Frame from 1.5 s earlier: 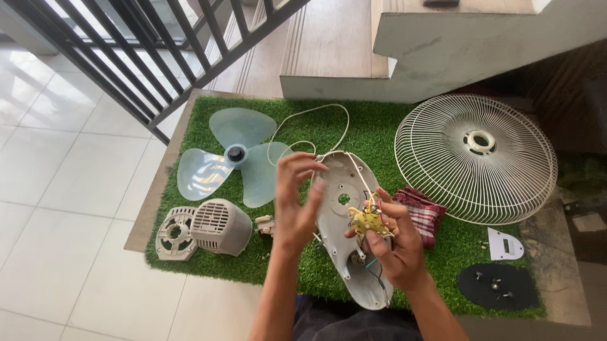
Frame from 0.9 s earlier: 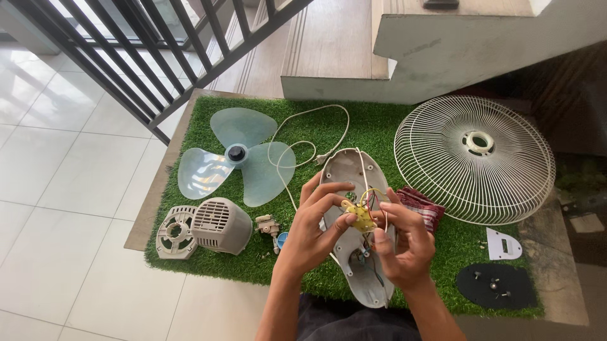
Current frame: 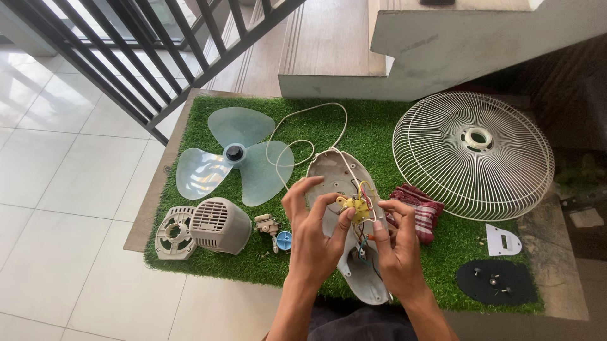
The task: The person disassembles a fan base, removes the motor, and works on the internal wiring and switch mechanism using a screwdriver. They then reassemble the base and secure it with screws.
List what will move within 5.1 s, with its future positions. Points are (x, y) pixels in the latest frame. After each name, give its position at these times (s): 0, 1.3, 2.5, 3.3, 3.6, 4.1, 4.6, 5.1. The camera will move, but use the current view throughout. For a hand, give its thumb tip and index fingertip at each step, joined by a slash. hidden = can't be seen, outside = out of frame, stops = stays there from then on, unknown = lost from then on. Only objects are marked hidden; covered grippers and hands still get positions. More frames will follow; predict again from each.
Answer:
grey plastic fan base: (350, 225) (355, 222) (363, 217) (359, 221) (364, 228) (358, 219) (356, 217) (353, 211)
yellow switch with wires: (355, 207) (358, 204) (345, 186) (344, 182) (354, 192) (352, 196) (348, 187) (344, 184)
left hand: (353, 212)/(337, 199) (355, 204)/(342, 190) (341, 186)/(330, 175) (340, 180)/(334, 161) (350, 190)/(346, 174) (348, 194)/(344, 182) (344, 184)/(337, 173) (340, 181)/(333, 172)
right hand: (377, 223)/(381, 204) (386, 231)/(386, 195) (409, 286)/(424, 285) (397, 279)/(395, 242) (398, 246)/(389, 221) (393, 235)/(385, 212) (377, 271)/(381, 249) (410, 299)/(404, 292)

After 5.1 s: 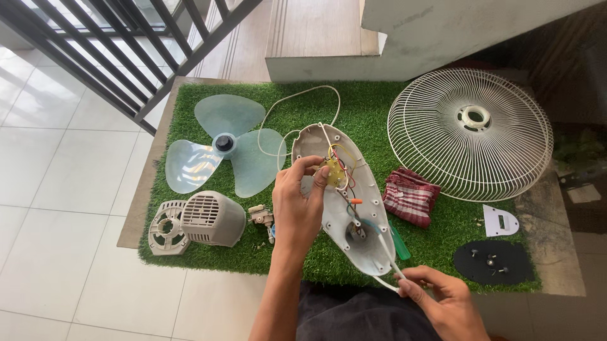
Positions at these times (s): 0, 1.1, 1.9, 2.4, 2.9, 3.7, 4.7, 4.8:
yellow switch with wires: (333, 172) (339, 179) (341, 186) (327, 187) (334, 187) (338, 184) stops
left hand: (328, 169)/(321, 160) (335, 176)/(330, 165) (336, 182)/(333, 171) (317, 180)/(321, 172) (326, 185)/(324, 175) (335, 183)/(334, 168) (332, 180)/(339, 166) (332, 182)/(340, 166)
right hand: (405, 284)/(398, 277) (378, 248)/(381, 216) (380, 249)/(382, 217) (376, 249)/(378, 217) (376, 250)/(380, 219) (376, 245)/(385, 204) (375, 244)/(381, 208) (376, 245)/(381, 209)

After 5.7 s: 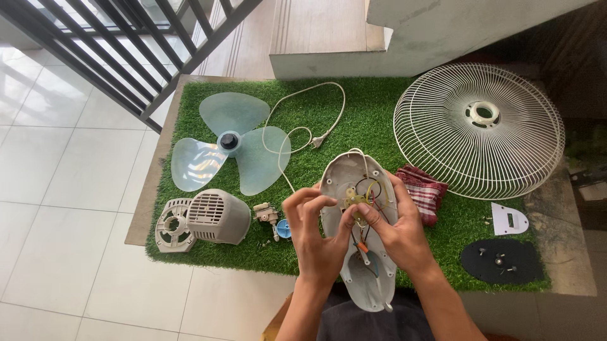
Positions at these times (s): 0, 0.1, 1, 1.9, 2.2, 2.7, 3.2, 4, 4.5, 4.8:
left hand: (357, 205)/(334, 193) (354, 207)/(336, 198) (361, 205)/(352, 189) (365, 208)/(363, 181) (364, 206)/(362, 184) (366, 203)/(363, 185) (368, 207)/(364, 185) (360, 211)/(358, 185) stops
right hand: (360, 205)/(367, 173) (361, 208)/(368, 175) (365, 211)/(375, 177) (368, 213)/(378, 180) (364, 213)/(377, 178) (365, 216)/(378, 178) (366, 218)/(380, 181) (375, 218)/(378, 186) stops

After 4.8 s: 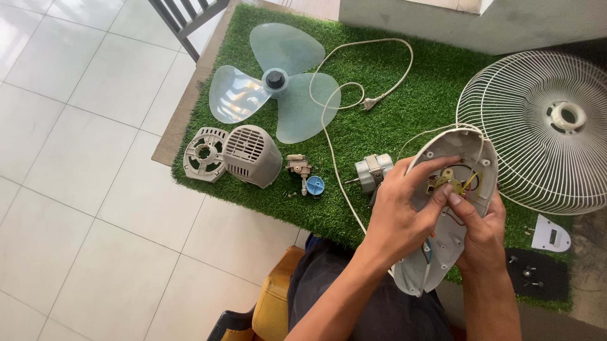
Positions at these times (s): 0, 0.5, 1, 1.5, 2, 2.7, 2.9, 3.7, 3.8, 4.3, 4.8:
grey plastic fan base: (444, 210) (446, 206) (442, 208) (439, 210) (430, 213) (434, 216) stops
yellow switch with wires: (447, 184) (449, 186) (446, 187) (439, 189) (435, 192) stops
round blue knob: (315, 185) (316, 184) (327, 165) (327, 165) (327, 165) (327, 165) (327, 165) hidden hidden hidden hidden
left hand: (449, 189)/(454, 160) (304, 198)/(308, 192) (314, 201)/(312, 187) (318, 200)/(317, 196) (345, 196)/(343, 175) (443, 181)/(455, 165) (446, 182)/(464, 163) (425, 183)/(440, 172) (419, 184)/(432, 173) (419, 184)/(428, 177) (425, 180)/(425, 178)
right hand: (452, 198)/(459, 169) (457, 196)/(459, 169) (454, 197)/(456, 171) (446, 199)/(451, 168) (443, 202)/(450, 163) (444, 200)/(451, 165) (446, 200)/(453, 165) (441, 200)/(453, 162) stops

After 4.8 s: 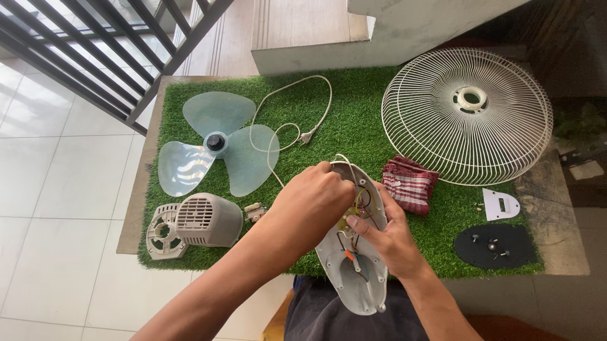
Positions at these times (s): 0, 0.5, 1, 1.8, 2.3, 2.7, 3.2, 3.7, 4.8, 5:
left hand: (332, 207)/(331, 205) (326, 208)/(344, 199) (325, 205)/(345, 194) (325, 200)/(343, 190) (327, 203)/(344, 193) (327, 203)/(344, 193) (328, 198)/(345, 192) (326, 198)/(345, 189) (339, 198)/(349, 188) (339, 198)/(352, 191)
right hand: (349, 220)/(353, 182) (350, 219)/(354, 184) (353, 217)/(356, 182) (352, 214)/(354, 182) (355, 215)/(356, 183) (356, 236)/(364, 181) (351, 228)/(360, 179) stops

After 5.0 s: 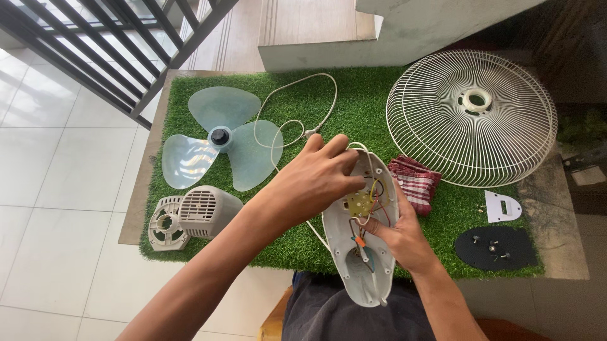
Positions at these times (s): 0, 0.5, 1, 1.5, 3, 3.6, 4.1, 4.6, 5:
grey plastic fan base: (361, 227) (370, 230) (357, 233) (343, 238) (393, 244) (400, 248) (401, 249) (394, 250) (388, 248)
yellow switch with wires: (359, 204) (370, 208) (356, 209) (341, 218) (390, 226) (400, 229) (399, 232) (391, 230) (385, 228)
green-handled screwdriver: hidden hidden hidden (390, 216) (491, 293) (486, 285) (468, 288) (443, 280) (459, 281)
left hand: (346, 193)/(359, 185) (325, 207)/(312, 171) (357, 214)/(343, 183) (342, 224)/(334, 200) (400, 234)/(376, 193) (411, 239)/(386, 197) (412, 241)/(389, 198) (403, 240)/(379, 198) (395, 238)/(372, 197)
right hand: (359, 220)/(368, 174) (370, 227)/(380, 184) (356, 229)/(367, 184) (398, 230)/(405, 212) (534, 304)/(527, 330) (498, 311)/(514, 293) (479, 317)/(490, 291) (439, 323)/(441, 300) (443, 303)/(469, 279)

